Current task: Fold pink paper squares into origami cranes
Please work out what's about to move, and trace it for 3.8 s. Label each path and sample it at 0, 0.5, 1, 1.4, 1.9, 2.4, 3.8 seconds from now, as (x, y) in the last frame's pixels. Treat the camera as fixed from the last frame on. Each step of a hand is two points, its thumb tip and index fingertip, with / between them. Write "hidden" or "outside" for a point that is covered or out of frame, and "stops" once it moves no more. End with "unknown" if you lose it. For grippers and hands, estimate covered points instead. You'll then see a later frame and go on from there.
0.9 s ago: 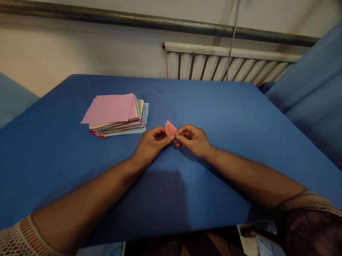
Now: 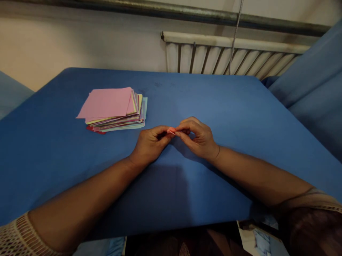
pink origami crane: (172, 132) (174, 130) (174, 129) (173, 129) (175, 132) (174, 131) (177, 125)
left hand: (175, 135)/(176, 131) (177, 135)/(177, 136) (177, 134)/(174, 138) (176, 135)/(174, 139) (177, 137)/(175, 142) (175, 135)/(173, 140) (173, 132)/(169, 125)
right hand: (178, 134)/(175, 134) (177, 127)/(180, 130) (178, 125)/(181, 127) (176, 128)/(181, 128) (178, 127)/(180, 129) (179, 125)/(182, 128) (173, 130)/(175, 134)

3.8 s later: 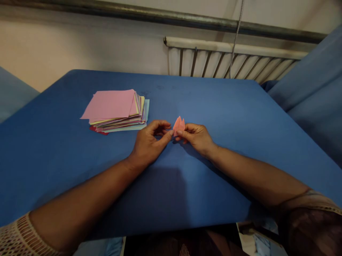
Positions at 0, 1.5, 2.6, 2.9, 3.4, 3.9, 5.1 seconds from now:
pink origami crane: (179, 127) (175, 130) (173, 129) (172, 127) (169, 128) (175, 133) (175, 130)
left hand: (174, 133)/(170, 127) (170, 126)/(168, 129) (175, 133)/(172, 135) (176, 132)/(174, 134) (176, 132)/(174, 135) (179, 137)/(177, 140) (180, 135)/(174, 136)

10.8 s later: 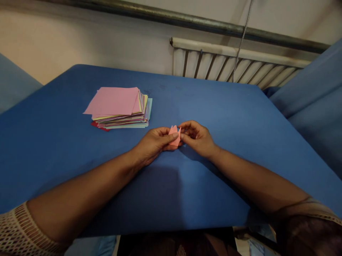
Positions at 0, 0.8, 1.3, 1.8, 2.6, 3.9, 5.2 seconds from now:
right hand: (178, 135)/(179, 129) (184, 136)/(182, 136) (183, 137)/(180, 136) (184, 136)/(180, 133) (182, 134)/(180, 135) (183, 135)/(181, 128) (182, 135)/(178, 132)

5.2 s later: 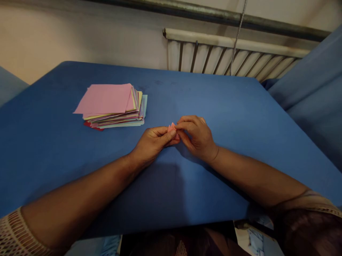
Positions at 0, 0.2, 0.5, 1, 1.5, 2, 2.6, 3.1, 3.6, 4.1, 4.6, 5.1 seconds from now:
left hand: (177, 131)/(180, 135) (178, 131)/(180, 134) (178, 131)/(179, 131) (176, 131)/(176, 130) (176, 132)/(174, 132) (173, 126)/(175, 130) (173, 127)/(176, 132) (173, 126)/(176, 131) (174, 127)/(176, 133) (172, 124)/(177, 128) (174, 126)/(178, 130) (176, 127)/(176, 134)
right hand: (179, 132)/(174, 129) (178, 132)/(175, 131) (180, 133)/(177, 134) (179, 134)/(176, 132) (180, 133)/(178, 133) (179, 130)/(180, 128) (175, 128)/(180, 127) (174, 129)/(179, 126) (176, 131)/(181, 126) (176, 130)/(178, 132) (177, 130)/(178, 130) (176, 131)/(174, 130)

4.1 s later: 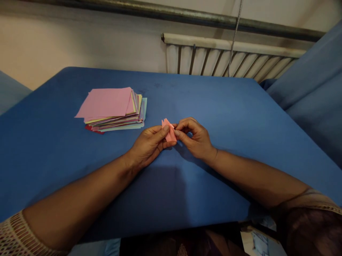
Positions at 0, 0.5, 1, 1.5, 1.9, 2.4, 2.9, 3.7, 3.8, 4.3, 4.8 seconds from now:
left hand: (171, 126)/(177, 130) (173, 128)/(178, 131) (175, 129)/(175, 136) (175, 134)/(178, 128) (178, 135)/(177, 131) (176, 133)/(176, 132) (176, 133)/(174, 131) (173, 130)/(172, 132) stops

